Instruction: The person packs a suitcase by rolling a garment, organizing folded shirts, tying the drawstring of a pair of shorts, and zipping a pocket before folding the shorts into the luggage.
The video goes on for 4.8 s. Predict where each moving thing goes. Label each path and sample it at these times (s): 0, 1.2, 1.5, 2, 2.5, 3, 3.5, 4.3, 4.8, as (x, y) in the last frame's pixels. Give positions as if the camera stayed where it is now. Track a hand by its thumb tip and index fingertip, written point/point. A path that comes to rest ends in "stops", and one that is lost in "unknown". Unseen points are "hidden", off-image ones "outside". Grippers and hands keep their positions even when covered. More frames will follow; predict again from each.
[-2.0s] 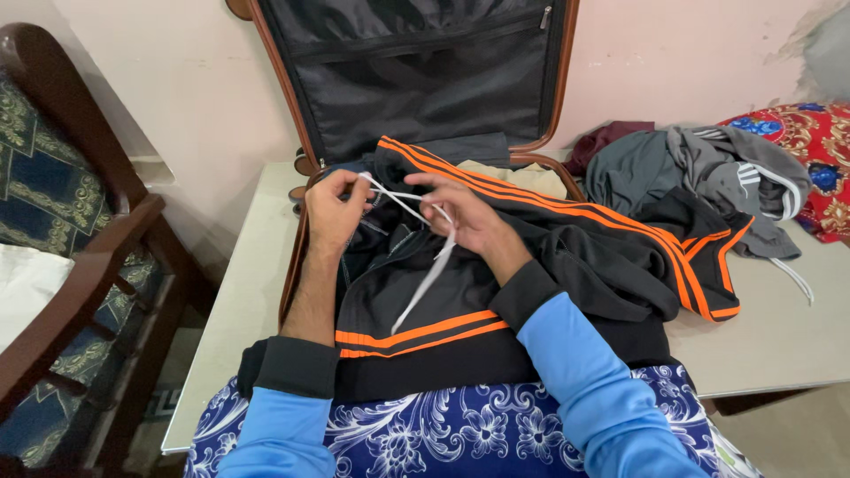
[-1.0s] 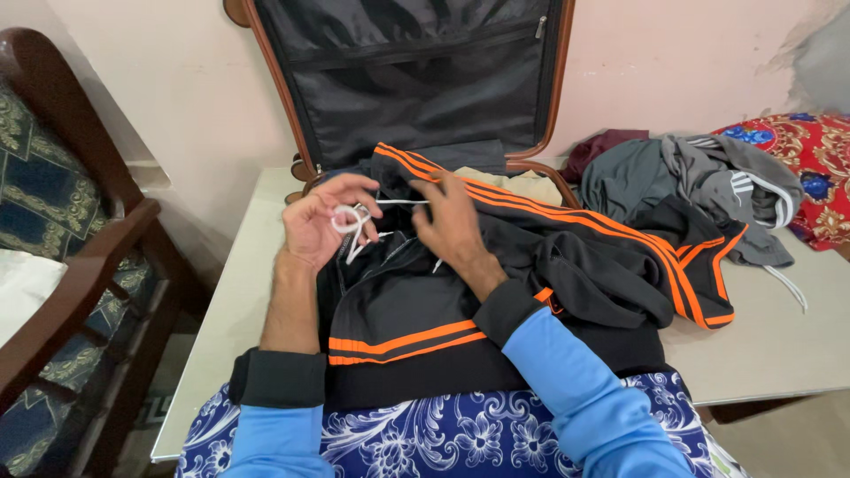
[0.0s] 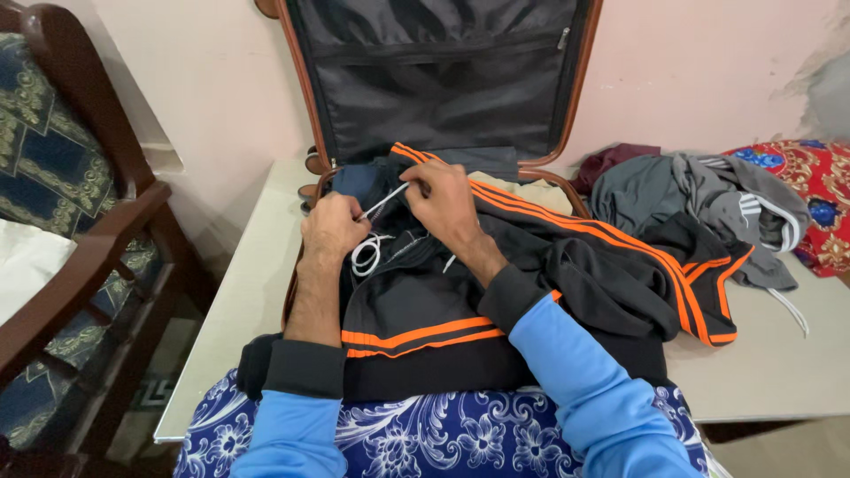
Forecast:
white drawstring of black orange-striped shorts: (368, 219) (381, 214) (386, 209) (381, 214) (382, 214) (385, 215) (382, 212) (376, 206) (370, 202)
left hand: (366, 223)/(358, 216) (383, 195)/(376, 191) (391, 201)/(382, 189) (376, 193)/(373, 187) (374, 190)/(370, 184) (382, 191)/(379, 185) (368, 189)/(372, 172) (346, 185)/(356, 160) (327, 164)/(319, 163)
right hand: (412, 186)/(406, 181) (414, 194)/(409, 183) (417, 192)/(414, 181) (403, 222)/(397, 210) (403, 222)/(397, 211) (400, 223)/(392, 216) (388, 222)/(393, 212) (405, 221)/(401, 215) (405, 220)/(401, 217)

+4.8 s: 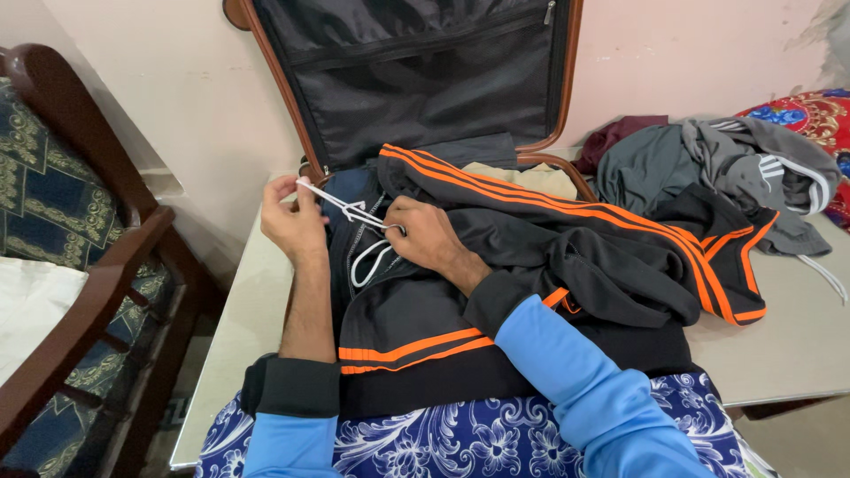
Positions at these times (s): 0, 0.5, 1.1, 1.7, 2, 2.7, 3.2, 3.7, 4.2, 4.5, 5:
white drawstring of black orange-striped shorts: (353, 212) (351, 211) (354, 215) (349, 212) (358, 216) (368, 217) (363, 213) (369, 224) stops
left hand: (304, 179)/(296, 178) (305, 179)/(287, 155) (301, 191)/(266, 158) (336, 192)/(341, 155) (348, 204)/(363, 172) (357, 232)/(356, 184) (357, 228)/(357, 184) (357, 228)/(361, 179) (367, 238)/(366, 195) (361, 239)/(368, 202) (363, 242)/(371, 201)
right hand: (391, 227)/(388, 224) (393, 229)/(390, 227) (387, 227)/(378, 220) (377, 214)/(370, 204) (380, 219)/(365, 197) (433, 176)/(457, 129) (432, 185)/(439, 167) (380, 230)/(377, 215) (382, 222)/(381, 212) (382, 224)/(383, 216) (383, 225)/(384, 219)

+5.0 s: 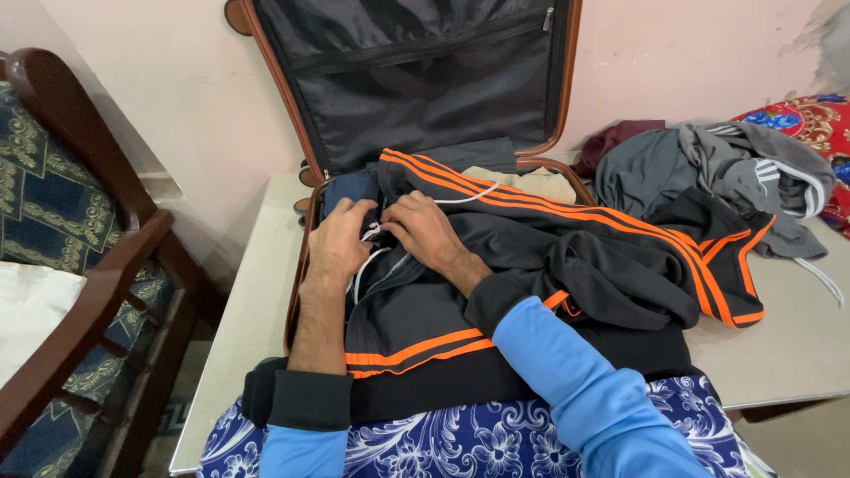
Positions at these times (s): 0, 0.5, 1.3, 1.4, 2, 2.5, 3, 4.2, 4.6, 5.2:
white drawstring of black orange-striped shorts: (373, 231) (379, 224) (376, 222) (377, 222) (379, 219) (397, 213) (399, 212) (388, 211) stops
left hand: (365, 245)/(373, 204) (365, 237)/(369, 200) (350, 228)/(346, 224) (352, 228)/(349, 224) (356, 210)/(356, 220) (397, 194)/(402, 194) (393, 203)/(393, 197) (384, 210)/(381, 204) (389, 212)/(393, 205) (394, 210)/(391, 205)
right hand: (385, 228)/(386, 222) (389, 221)/(391, 215) (395, 214)/(395, 211) (395, 214)/(395, 212) (398, 216)/(401, 214) (404, 217)/(404, 210) (407, 197)/(415, 209) (396, 206)/(389, 200) (395, 213)/(391, 203) (392, 214)/(391, 204)

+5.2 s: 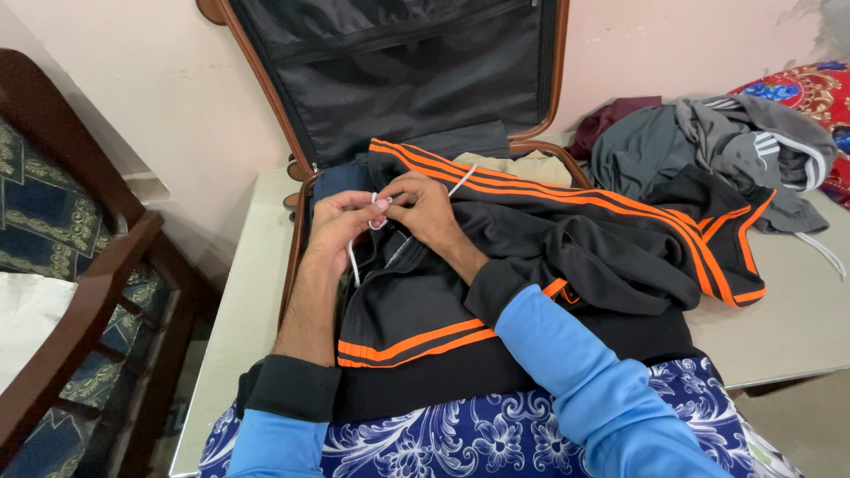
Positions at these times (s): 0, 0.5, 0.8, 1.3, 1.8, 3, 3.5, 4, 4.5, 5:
left hand: (385, 205)/(382, 199) (378, 204)/(377, 199) (378, 203)/(377, 199) (376, 205)/(375, 200) (377, 207)/(376, 199) (386, 210)/(386, 202) (382, 212)/(384, 203) (366, 222)/(364, 214) (365, 216)/(365, 202) (351, 209)/(348, 199)
right hand: (383, 209)/(381, 198) (386, 208)/(386, 190) (388, 203)/(391, 179) (385, 200)/(393, 185) (391, 211)/(397, 194) (388, 200)/(375, 199) (390, 199)/(386, 201) (411, 187)/(415, 186) (397, 210)/(391, 197) (404, 208)/(408, 204)

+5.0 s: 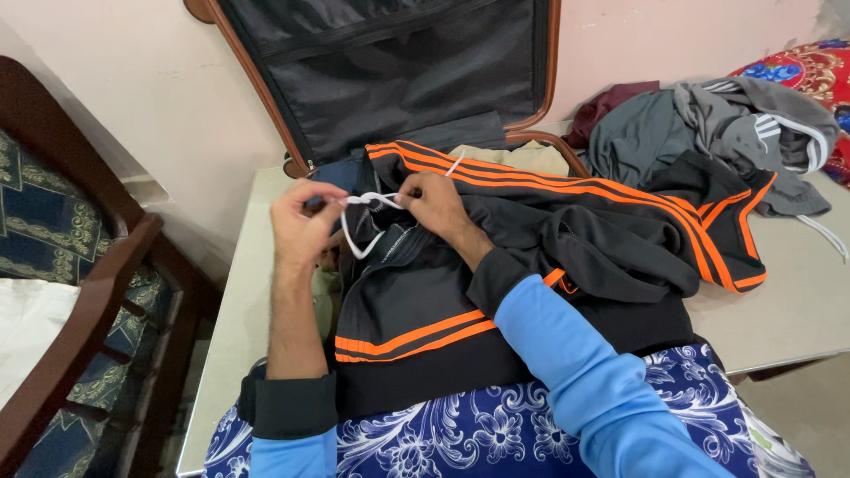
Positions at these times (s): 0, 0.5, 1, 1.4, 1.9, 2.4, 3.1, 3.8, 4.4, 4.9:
white drawstring of black orange-striped shorts: (367, 200) (375, 211) (364, 198) (351, 198) (354, 198) (348, 199) (347, 187) (347, 197) (349, 206) (348, 212)
left hand: (343, 204)/(340, 193) (354, 220)/(350, 211) (332, 200)/(329, 190) (304, 193)/(298, 185) (336, 190)/(324, 175) (313, 197)/(305, 189) (309, 181)/(283, 157) (297, 198)/(290, 191) (287, 198)/(287, 195) (301, 198)/(301, 192)
right hand: (398, 200)/(402, 197) (407, 193)/(401, 183) (400, 195)/(403, 197) (416, 188)/(416, 199) (415, 183)/(418, 194) (416, 183)/(420, 194) (414, 183)/(420, 192) (424, 177)/(424, 172) (446, 174)/(439, 171) (385, 204)/(384, 194)

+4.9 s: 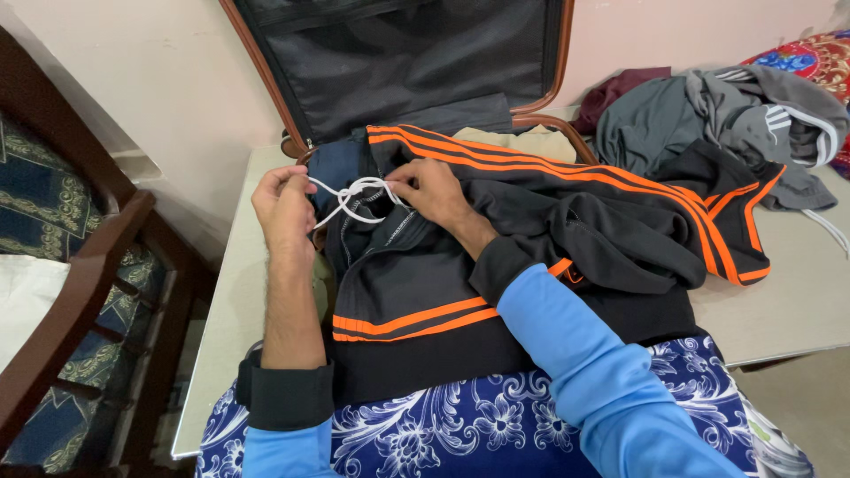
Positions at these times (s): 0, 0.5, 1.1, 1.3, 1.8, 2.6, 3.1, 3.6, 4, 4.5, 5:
white drawstring of black orange-striped shorts: (351, 193) (358, 188) (355, 187) (353, 187) (352, 197) (359, 190) (370, 187) (371, 186) (370, 196) (391, 200) (375, 216)
left hand: (302, 177)/(303, 170) (287, 191)/(284, 192) (299, 186)/(302, 173) (310, 194)/(309, 187) (343, 222)/(324, 200) (315, 209)/(307, 204) (316, 212)/(310, 211) (315, 209)/(308, 208) (366, 195)/(369, 184) (362, 207)/(377, 191) (377, 291)/(383, 247)
right hand: (390, 186)/(388, 175) (412, 165)/(416, 165) (404, 177)/(404, 157) (392, 183)/(394, 164) (394, 184)/(401, 175) (411, 170)/(422, 166) (428, 159)/(439, 159) (433, 152)/(443, 155) (394, 187)/(380, 186) (425, 178)/(414, 168) (460, 319)/(452, 290)

